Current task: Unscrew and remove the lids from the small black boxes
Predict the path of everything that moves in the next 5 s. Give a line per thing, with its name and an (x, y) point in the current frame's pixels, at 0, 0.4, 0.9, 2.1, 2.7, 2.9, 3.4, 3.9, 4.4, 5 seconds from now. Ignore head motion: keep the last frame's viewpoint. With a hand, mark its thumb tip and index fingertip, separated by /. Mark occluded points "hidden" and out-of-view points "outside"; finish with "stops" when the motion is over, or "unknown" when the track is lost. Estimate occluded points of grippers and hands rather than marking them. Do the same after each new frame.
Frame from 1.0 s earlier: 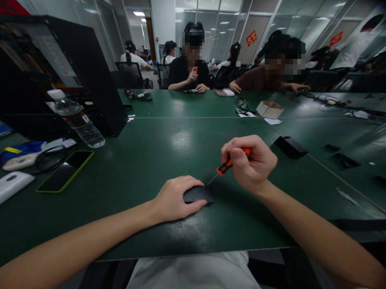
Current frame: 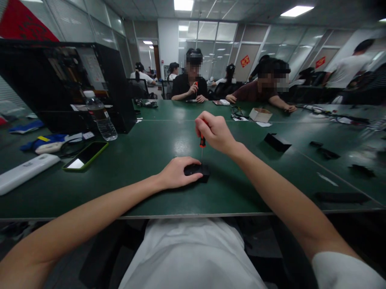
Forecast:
orange and black screwdriver: (203, 142) (204, 140) (212, 141) (207, 141) (205, 140) (207, 142) (205, 148) (201, 151) stops
right hand: (195, 120)/(199, 131) (199, 117)/(200, 128) (218, 113)/(211, 124) (220, 112)/(207, 128) (211, 114)/(203, 129) (215, 116)/(207, 129) (199, 135)/(198, 133) (194, 141)/(196, 132) (197, 138)/(196, 132) (198, 137)/(197, 131)

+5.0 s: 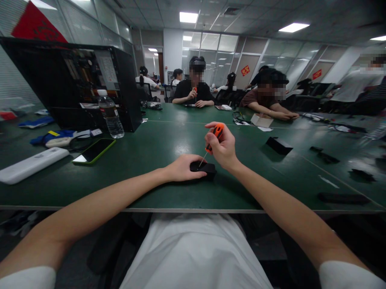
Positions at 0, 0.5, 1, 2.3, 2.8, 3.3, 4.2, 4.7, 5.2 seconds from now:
orange and black screwdriver: (209, 147) (208, 148) (204, 143) (232, 152) (233, 152) (229, 154) (219, 155) (217, 154) (214, 157)
flat black lid with silver underside: (203, 167) (202, 166) (202, 166) (203, 167) (203, 166) (204, 167) (199, 162) stops
left hand: (207, 175)/(207, 165) (206, 175)/(208, 165) (204, 155)/(204, 161) (216, 173)/(212, 167) (213, 171)/(211, 166) (213, 173)/(212, 165) (200, 169)/(199, 160) stops
right hand: (207, 133)/(206, 128) (202, 137)/(202, 129) (195, 147)/(192, 127) (227, 145)/(237, 152) (228, 145)/(236, 153) (222, 147)/(229, 157) (212, 152)/(216, 157) (209, 154)/(215, 158) (207, 155)/(212, 159)

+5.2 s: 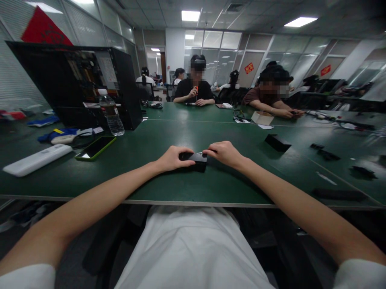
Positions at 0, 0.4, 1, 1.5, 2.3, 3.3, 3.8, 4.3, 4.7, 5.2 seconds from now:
orange and black screwdriver: (209, 153) (209, 152) (206, 153) (207, 153) (193, 165) stops
small black box with green circuit board: (194, 163) (193, 163) (194, 163) (196, 166) (192, 164) (303, 160) (305, 164) stops
flat black lid with silver underside: (194, 157) (194, 156) (195, 157) (195, 154) (182, 141) (192, 151) (199, 155) (228, 146) (307, 156) (307, 159)
left hand: (195, 164)/(195, 155) (195, 164)/(194, 156) (196, 164)/(196, 155) (196, 153)/(195, 154) (180, 135)/(183, 145) (193, 145)/(191, 150) (198, 153)/(198, 153) (199, 155)/(198, 150) (199, 156)/(199, 156) (199, 155)/(199, 157)
right hand: (203, 152)/(209, 156) (203, 148)/(207, 157) (202, 148)/(210, 159) (203, 146)/(211, 157) (195, 159)/(193, 154) (297, 160)/(303, 153) (229, 147)/(223, 141) (231, 150)/(221, 144) (308, 157)/(307, 152) (306, 160)/(308, 156)

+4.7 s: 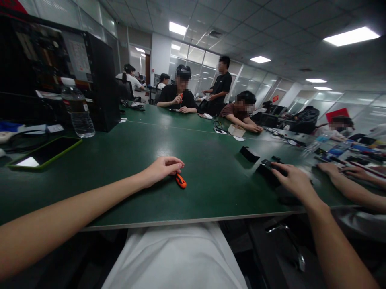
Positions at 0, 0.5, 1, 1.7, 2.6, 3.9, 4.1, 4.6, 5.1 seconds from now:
orange and black screwdriver: (179, 178) (179, 178) (179, 178) (179, 178) (179, 178) (189, 155) (204, 146) (204, 155) (199, 155)
flat black lid with silver underside: (273, 168) (272, 170) (271, 173) (280, 177) stops
small black box: (250, 154) (250, 154) (250, 154) (250, 154) (250, 154) (188, 172) (186, 171) stops
left hand: (186, 168)/(184, 167) (185, 167)/(184, 168) (186, 168)/(185, 169) (185, 168)/(185, 170) (172, 174)/(182, 172) (187, 168)/(188, 157) (186, 175)/(186, 163) (187, 177)/(186, 167) (187, 177)/(185, 168)
right hand: (273, 169)/(272, 164) (272, 171)/(272, 168) (272, 169)/(271, 169) (266, 149)/(268, 157) (265, 152)/(265, 159) (189, 152)/(192, 153) (204, 142)/(205, 144) (203, 148)/(203, 150) (197, 148)/(198, 150)

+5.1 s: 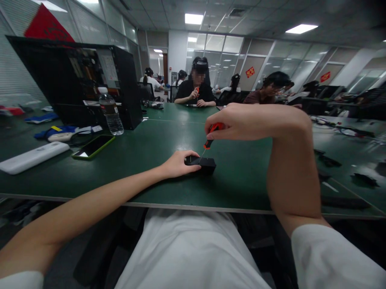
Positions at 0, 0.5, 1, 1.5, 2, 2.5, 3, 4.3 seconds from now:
left hand: (201, 167)/(200, 159) (202, 167)/(200, 159) (202, 161)/(206, 159) (204, 159)/(207, 164) (204, 158)/(206, 164) (203, 158)/(205, 163) stops
right hand: (208, 137)/(210, 140) (207, 138)/(209, 140) (208, 137)/(210, 139) (207, 138)/(209, 141) (207, 137)/(207, 138) (213, 131)/(207, 134) (211, 134)/(204, 135) (209, 139)/(205, 141)

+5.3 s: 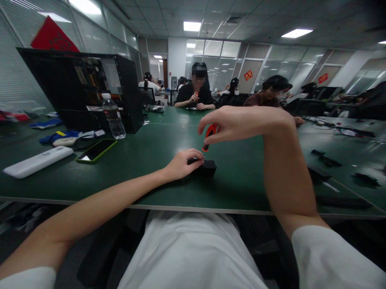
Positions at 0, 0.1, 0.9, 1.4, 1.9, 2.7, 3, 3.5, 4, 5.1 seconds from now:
orange and black screwdriver: (207, 144) (208, 145) (215, 140) (216, 140) (214, 140) (214, 141) (214, 140) (216, 139) (213, 138) (216, 138)
left hand: (204, 162)/(204, 163) (204, 162)/(204, 163) (204, 168)/(206, 162) (210, 186)/(217, 177) (183, 220)/(183, 206) (189, 211)/(185, 200) (189, 205)/(191, 198) (188, 213)/(196, 215) (187, 187)/(192, 181) (226, 143)/(223, 147)
right hand: (206, 143)/(203, 140) (206, 142)/(208, 142) (217, 137)/(216, 139) (219, 138)/(216, 140) (216, 138)/(213, 139) (211, 138)/(212, 139) (210, 137)/(211, 138) (218, 137)/(209, 139) (213, 133)/(208, 136) (219, 124)/(215, 122)

